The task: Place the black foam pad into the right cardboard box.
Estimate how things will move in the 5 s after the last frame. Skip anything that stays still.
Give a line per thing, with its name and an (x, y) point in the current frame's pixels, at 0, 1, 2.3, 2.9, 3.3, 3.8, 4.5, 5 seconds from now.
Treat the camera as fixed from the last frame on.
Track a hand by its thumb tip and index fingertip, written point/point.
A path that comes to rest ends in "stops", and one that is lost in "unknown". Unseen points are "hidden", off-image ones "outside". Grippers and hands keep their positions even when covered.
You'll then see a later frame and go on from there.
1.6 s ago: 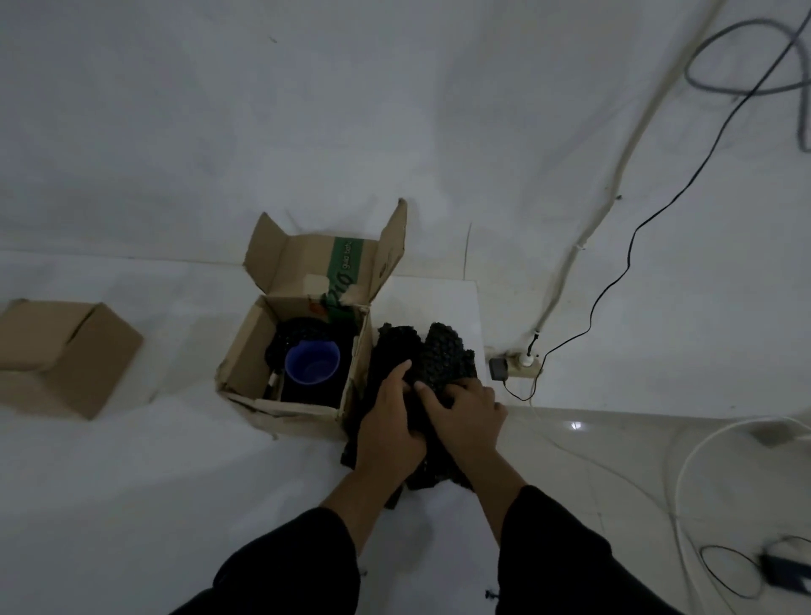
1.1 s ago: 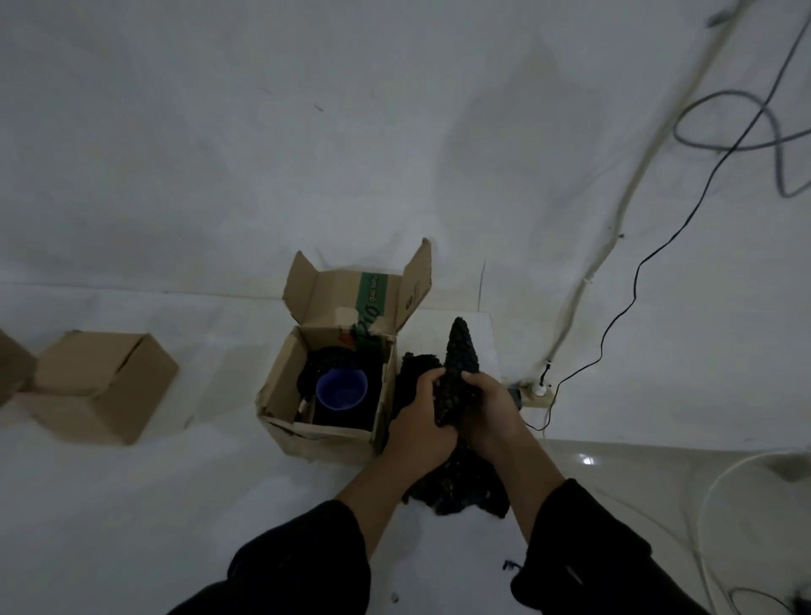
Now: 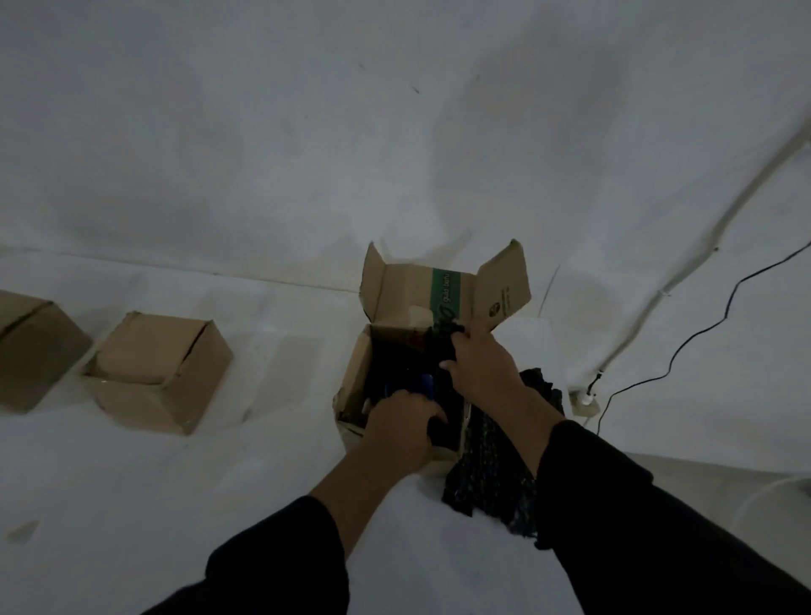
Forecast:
crumpled black foam piece: (441, 387) (446, 412) (447, 399) stops
crumpled black foam piece: (479, 463) (479, 463) (479, 463) (479, 463) (479, 463) (479, 463) (524, 395) (548, 401)
left hand: (424, 425)/(447, 409) (432, 429)/(421, 443) (451, 413)/(439, 394) (549, 456)/(547, 397) (543, 479)/(529, 421) (518, 461)/(505, 423) (526, 413)/(485, 389) (524, 427)/(508, 378)
right hand: (441, 359)/(453, 342) (445, 381)/(445, 384) (469, 379)/(459, 365) (579, 436)/(571, 401) (555, 463)/(553, 427) (523, 428)/(532, 421) (526, 427)/(517, 403) (529, 425)/(528, 421)

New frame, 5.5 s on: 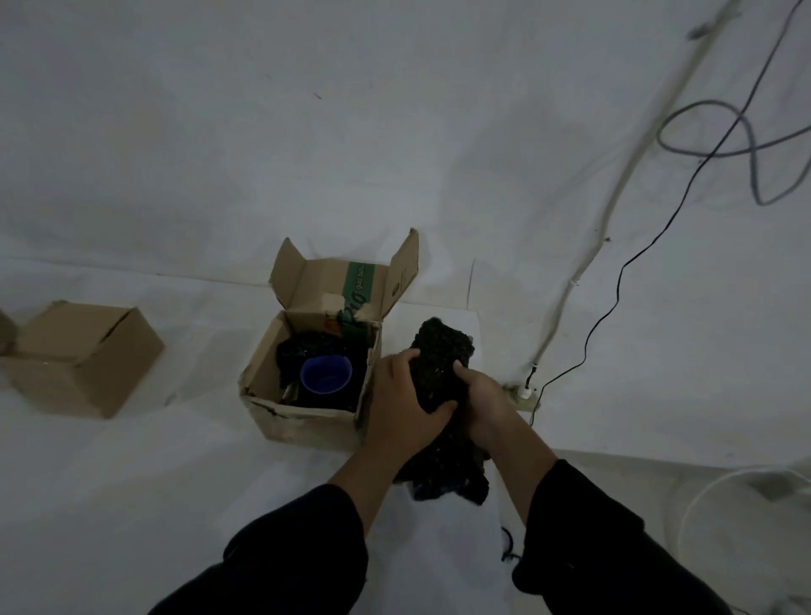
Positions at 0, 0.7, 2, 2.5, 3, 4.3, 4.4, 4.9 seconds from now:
crumpled black foam piece: (438, 370) (422, 385) (295, 350) (286, 374) (284, 382) (289, 387) (286, 386) (316, 356)
left hand: (453, 399)/(417, 352) (403, 403)/(418, 376) (257, 350)/(261, 345) (261, 355)/(265, 352) (282, 365)/(287, 356) (310, 337)/(316, 335) (303, 350)/(299, 353) (297, 367)/(295, 365)
right hand: (451, 362)/(432, 374) (431, 379)/(470, 311) (311, 384)/(300, 371) (294, 406)/(295, 402) (290, 399)/(293, 396) (285, 406)/(287, 415) (287, 404)/(290, 415) (328, 359)/(320, 347)

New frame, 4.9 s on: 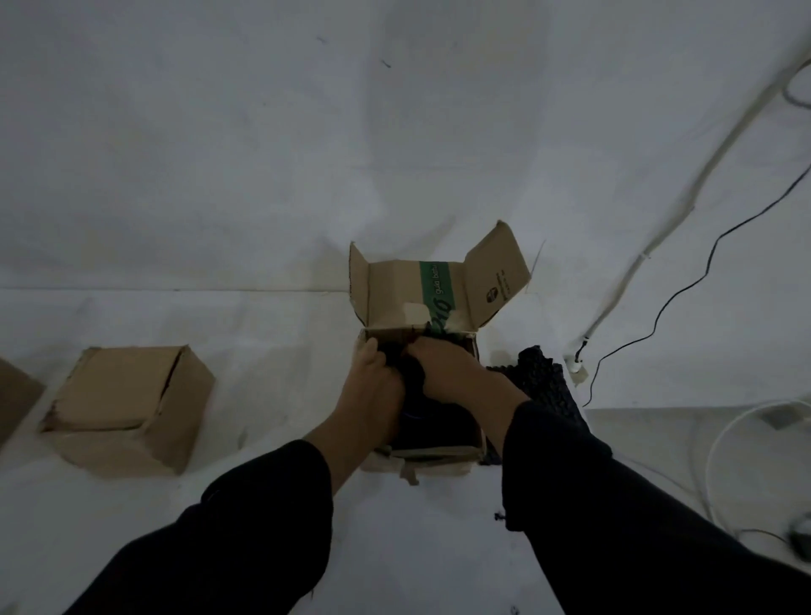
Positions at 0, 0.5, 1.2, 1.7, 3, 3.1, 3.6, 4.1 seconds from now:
crumpled black foam piece: (405, 375) (398, 375) (394, 368) (396, 388) (390, 399) stops
crumpled black foam piece: (547, 391) (547, 391) (547, 391) (547, 391) (607, 425) (606, 423) (628, 416) (633, 393)
left hand: (388, 391)/(380, 387) (394, 366)/(369, 354) unknown
right hand: (419, 378)/(403, 363) (412, 376)/(398, 355) (412, 378)/(400, 363) (441, 380)/(417, 355) (566, 440)/(560, 419) (568, 432)/(561, 418) (581, 418)/(559, 396) (563, 376)/(541, 367)

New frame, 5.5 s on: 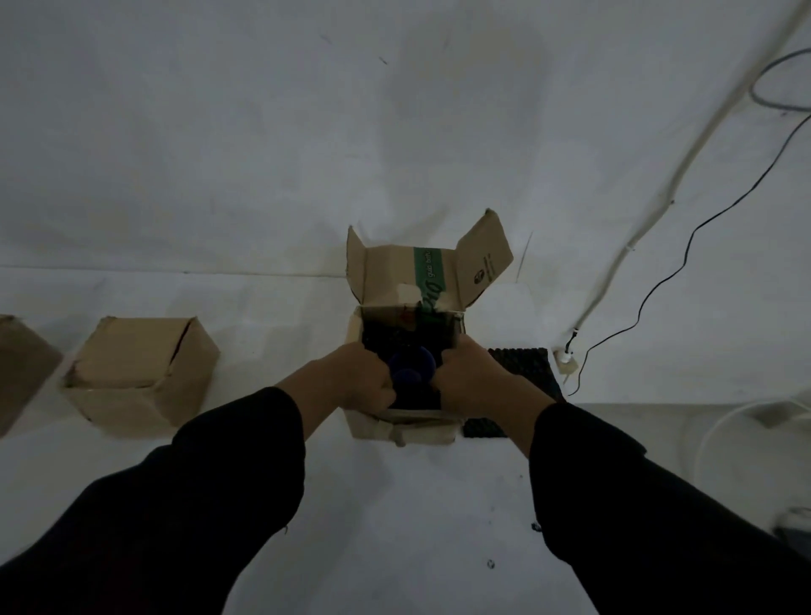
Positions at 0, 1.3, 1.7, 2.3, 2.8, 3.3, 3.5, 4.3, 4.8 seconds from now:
crumpled black foam piece: (412, 394) (409, 397) (411, 397) (414, 397) (438, 397) stops
flat square black foam pad: (516, 383) (516, 383) (516, 383) (516, 383) (516, 383) (516, 383) (516, 383) (523, 409) (548, 363)
left hand: (391, 392)/(364, 399) (378, 363)/(371, 363) unknown

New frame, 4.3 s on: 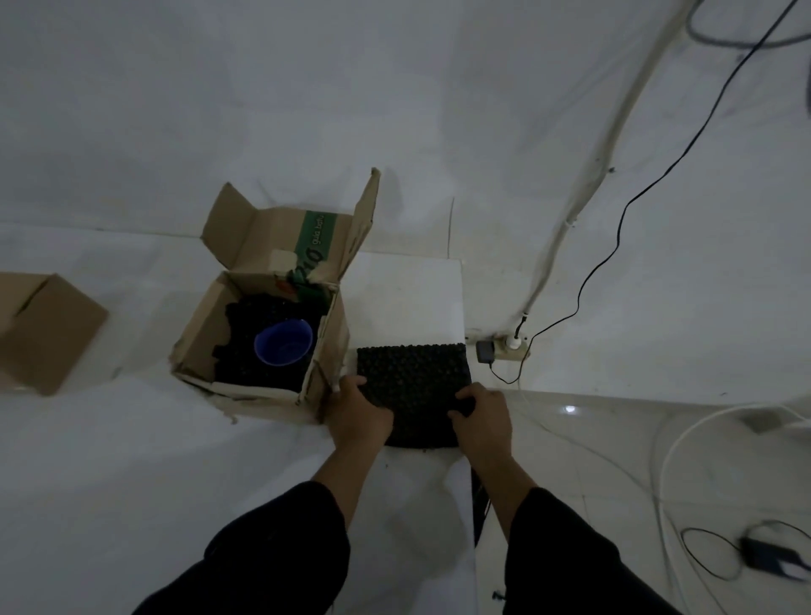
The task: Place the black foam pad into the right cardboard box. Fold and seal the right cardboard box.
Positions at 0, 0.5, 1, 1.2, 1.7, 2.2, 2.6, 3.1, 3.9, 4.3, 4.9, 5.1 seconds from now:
cardboard box with green tape: (265, 346) (265, 346) (265, 346) (265, 346) (265, 346) (265, 346) (265, 346) (265, 346) (255, 336) (246, 335) (237, 342) (233, 343)
flat square black foam pad: (414, 394) (423, 346) (311, 303) (272, 306) (254, 325) (252, 335) (264, 348) (264, 349) (239, 354) stops
left hand: (377, 408)/(366, 378) (374, 352)/(381, 319) (242, 308)/(244, 269) (203, 306)/(204, 268) (203, 332)/(209, 296) (219, 347)/(247, 286) (237, 345)/(262, 294) (249, 340)/(269, 294) (230, 231)/(206, 209) (223, 289)/(222, 259) (195, 317)/(208, 281) (200, 338)/(207, 274)
right hand: (452, 413)/(457, 397) (463, 373)/(462, 351) (363, 328)/(361, 309) (324, 326)/(321, 308) (297, 337)/(306, 314) (271, 354)/(269, 287) (290, 367)/(274, 306) (285, 347)/(272, 298) (336, 232)/(388, 219) (284, 320)/(315, 288) (262, 351)/(335, 289) (269, 345)/(320, 266)

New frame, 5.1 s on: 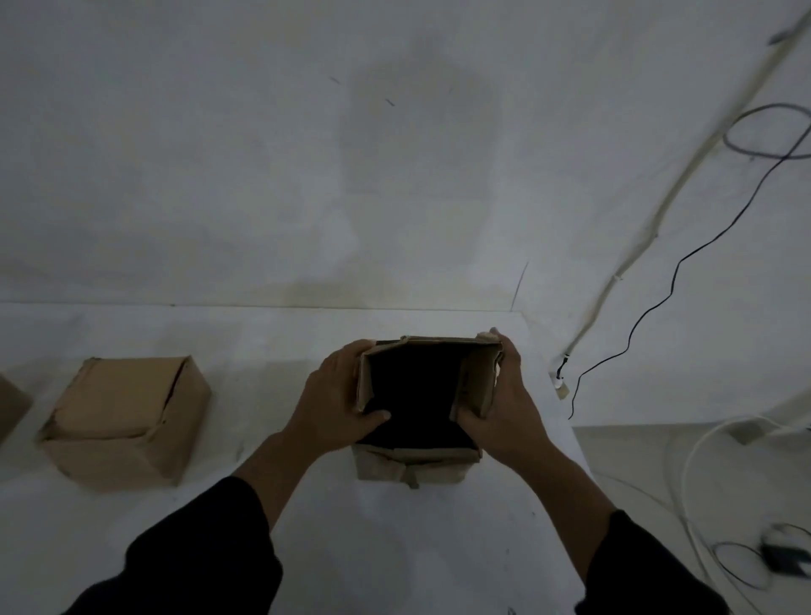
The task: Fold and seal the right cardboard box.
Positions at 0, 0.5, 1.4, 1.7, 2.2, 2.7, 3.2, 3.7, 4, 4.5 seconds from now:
left hand: (390, 407)/(376, 345) (377, 425)/(379, 374) (375, 436)/(382, 391) (377, 436)/(375, 385) (392, 479)/(373, 406) (357, 400)/(359, 387) (362, 407)/(358, 379) (369, 420)/(360, 389) (399, 440)/(358, 379) (375, 415)/(356, 377)
right hand: (451, 407)/(490, 331) (440, 448)/(485, 364) (444, 467)/(475, 390) (460, 456)/(474, 408) (463, 487)/(471, 432) (471, 401)/(474, 395) (455, 406)/(482, 417) (457, 410)/(476, 404) (452, 426)/(475, 398) (471, 411)/(477, 361)

